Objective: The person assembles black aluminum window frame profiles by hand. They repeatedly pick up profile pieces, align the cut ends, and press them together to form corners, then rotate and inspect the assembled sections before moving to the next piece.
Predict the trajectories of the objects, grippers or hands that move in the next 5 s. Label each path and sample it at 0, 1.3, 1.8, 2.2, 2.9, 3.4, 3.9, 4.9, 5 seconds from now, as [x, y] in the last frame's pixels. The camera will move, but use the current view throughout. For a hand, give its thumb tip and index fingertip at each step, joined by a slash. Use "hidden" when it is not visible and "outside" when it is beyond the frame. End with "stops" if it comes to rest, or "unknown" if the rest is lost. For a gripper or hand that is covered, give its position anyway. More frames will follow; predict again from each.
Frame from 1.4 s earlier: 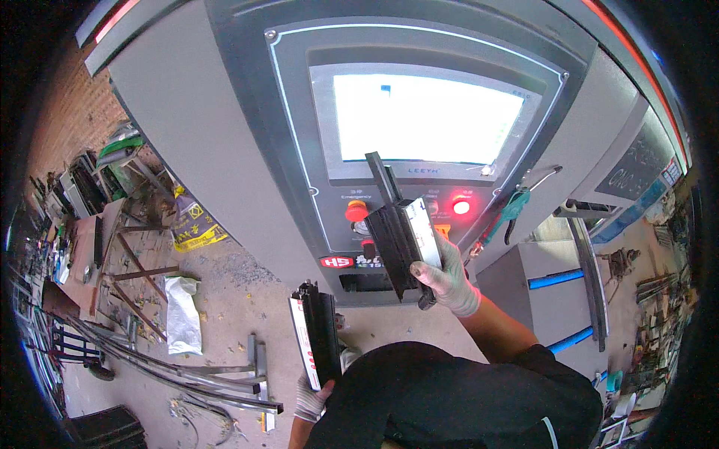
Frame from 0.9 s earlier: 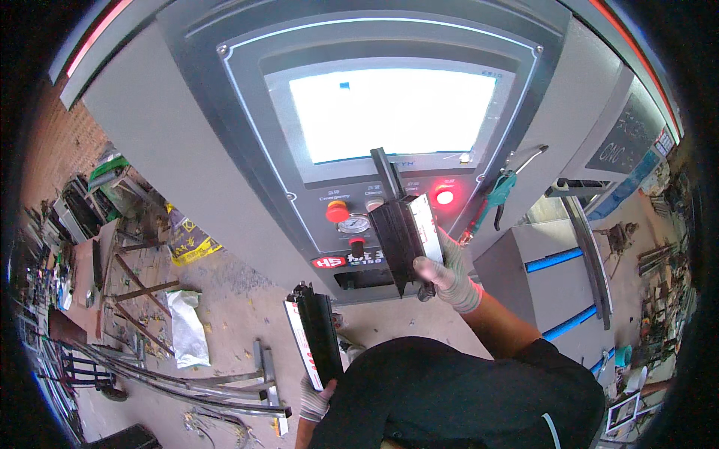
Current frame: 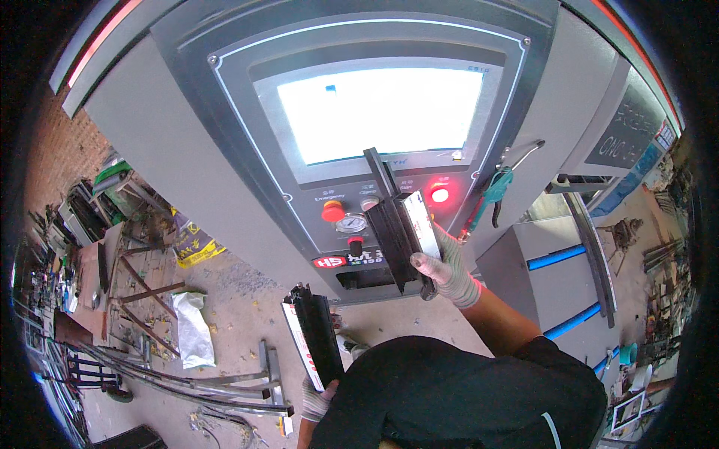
short mitered black aluminum profile: [401, 230] [380, 225] [375, 232] [371, 225] [407, 232] [404, 232] [406, 233] [437, 233] [436, 234]
right hand: [415, 256]/[406, 221] [395, 258]/[387, 213] [386, 259]/[379, 220] [382, 255]/[376, 214] [419, 259]/[412, 220] [417, 260]/[406, 222] [419, 262]/[407, 224] [462, 254]/[442, 230] [460, 255]/[440, 230]

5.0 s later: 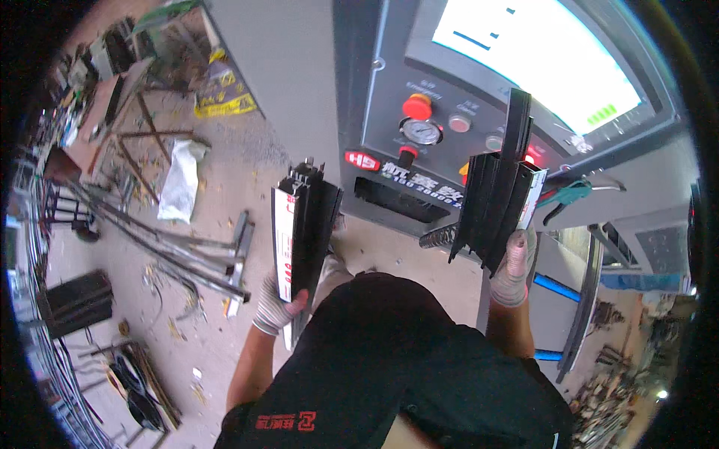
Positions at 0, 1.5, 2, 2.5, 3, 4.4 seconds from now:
long black aluminum profile: [300, 245] [206, 402] [226, 422] [247, 430] [258, 430] [256, 438]
short mitered black aluminum profile: [501, 196] [230, 344] [183, 377] [191, 395] [203, 421] [208, 431]
left hand: [306, 294]/[297, 262] [196, 424]/[163, 398] outside/[187, 430] [247, 446]/[216, 438] [257, 446]/[227, 445] outside
right hand: [516, 234]/[503, 194] [261, 397]/[217, 334] [228, 409]/[178, 377] [235, 406]/[185, 393] [239, 419]/[191, 410] [219, 425]/[201, 416]

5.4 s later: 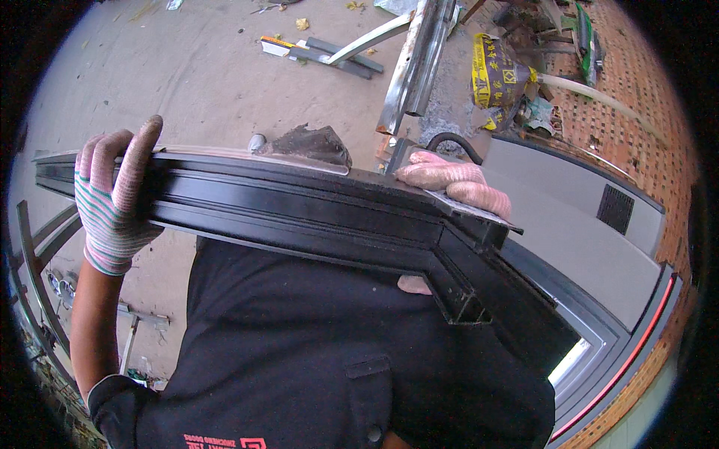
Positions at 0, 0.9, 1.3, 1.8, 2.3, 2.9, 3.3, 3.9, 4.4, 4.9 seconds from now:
long black aluminum profile: [238, 202] [234, 207] [233, 212] [244, 210] [251, 204] [258, 192] [270, 186] [276, 177] [379, 124] [404, 96]
short mitered black aluminum profile: [485, 275] [457, 316] [447, 330] [441, 345] [443, 338] [448, 334] [451, 333] [461, 323] [557, 216] [625, 186]
left hand: [155, 185]/[151, 114] [157, 179]/[158, 109] [159, 177]/[165, 107] [173, 169]/[200, 95] [178, 153]/[218, 84] [180, 132]/[235, 67] [198, 126]/[258, 62] [205, 110]/[275, 52] [270, 112]/[350, 45] [293, 127]/[358, 46]
right hand: [400, 275]/[459, 182] [420, 289]/[440, 240] [408, 304]/[433, 260] [383, 315]/[421, 276] [375, 315]/[441, 274] [379, 310]/[420, 271] [372, 310]/[446, 263] [376, 304]/[466, 250] [550, 214]/[559, 175] [652, 176]/[607, 131]

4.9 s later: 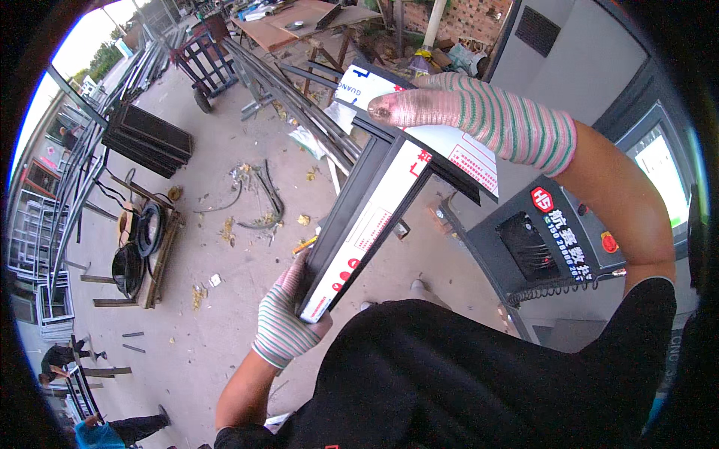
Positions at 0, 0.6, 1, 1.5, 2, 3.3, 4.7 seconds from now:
long black aluminum profile: [344, 247] [346, 258] [351, 264] [352, 270] [353, 272] [336, 248] [384, 293]
short mitered black aluminum profile: [413, 126] [414, 132] [410, 140] [408, 152] [403, 155] [398, 107] [427, 150]
left hand: [319, 311]/[305, 254] [325, 323]/[306, 265] [330, 330]/[320, 275] [331, 335]/[321, 280] [334, 333]/[319, 282] [327, 320]/[306, 267] [345, 330]/[372, 301]
right hand: [381, 118]/[377, 128] [376, 125]/[365, 127] [367, 132]/[364, 144] [331, 149]/[330, 155] [319, 160]/[319, 157] [407, 141]/[335, 101] [465, 262]/[410, 140]

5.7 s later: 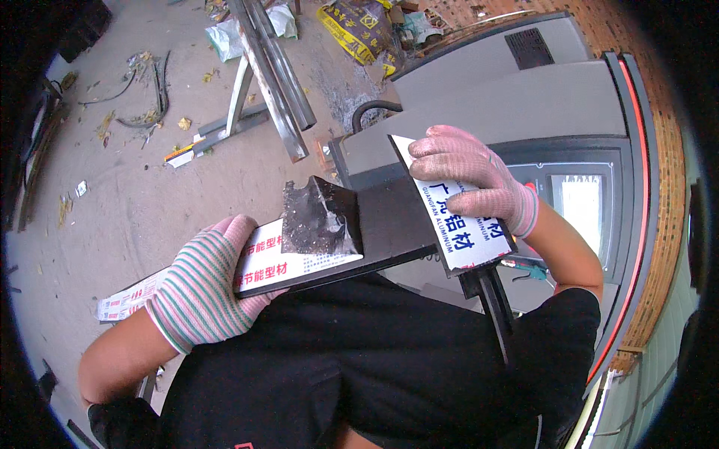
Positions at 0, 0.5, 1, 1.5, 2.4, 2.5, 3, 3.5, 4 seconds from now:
long black aluminum profile: [281, 254] [295, 270] [301, 278] [293, 273] [315, 257] [314, 258] [311, 262] [313, 263] [317, 259]
short mitered black aluminum profile: [463, 219] [474, 242] [479, 249] [471, 238] [500, 211] [497, 211] [492, 214] [497, 207] [504, 192]
left hand: [276, 288]/[254, 240] [281, 304]/[264, 238] [276, 313]/[253, 242] [269, 310]/[252, 241] [298, 267]/[285, 241] [300, 267]/[288, 240] [293, 271]/[286, 251] [294, 269]/[296, 247] [295, 261]/[297, 249]
right hand: [443, 228]/[444, 211] [461, 251]/[463, 238] [468, 256]/[478, 245] [458, 240]/[462, 221] [454, 238]/[444, 162] [451, 245]/[444, 161] [438, 261]/[434, 161] [442, 255]/[430, 157] [453, 245]/[432, 147]

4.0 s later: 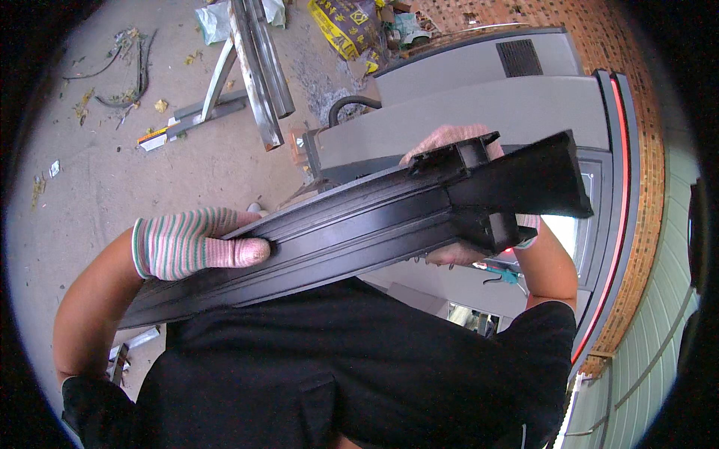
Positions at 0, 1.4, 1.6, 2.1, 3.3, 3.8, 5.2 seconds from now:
long black aluminum profile: [290, 251] [272, 260] [271, 257] [264, 261] [259, 262] [262, 229] [200, 151]
short mitered black aluminum profile: [492, 191] [466, 227] [462, 227] [444, 236] [435, 235] [441, 179] [343, 0]
left hand: [267, 252]/[268, 240] [265, 281]/[246, 238] [261, 284]/[238, 240] [250, 300]/[231, 241] [253, 301]/[232, 246] [265, 243]/[247, 221] [179, 185]/[200, 181]
right hand: [435, 243]/[420, 140] [425, 256]/[429, 178] [426, 256]/[433, 190] [413, 246]/[440, 224] [407, 254]/[429, 220] [393, 185]/[414, 98] [357, 37]/[323, 6]

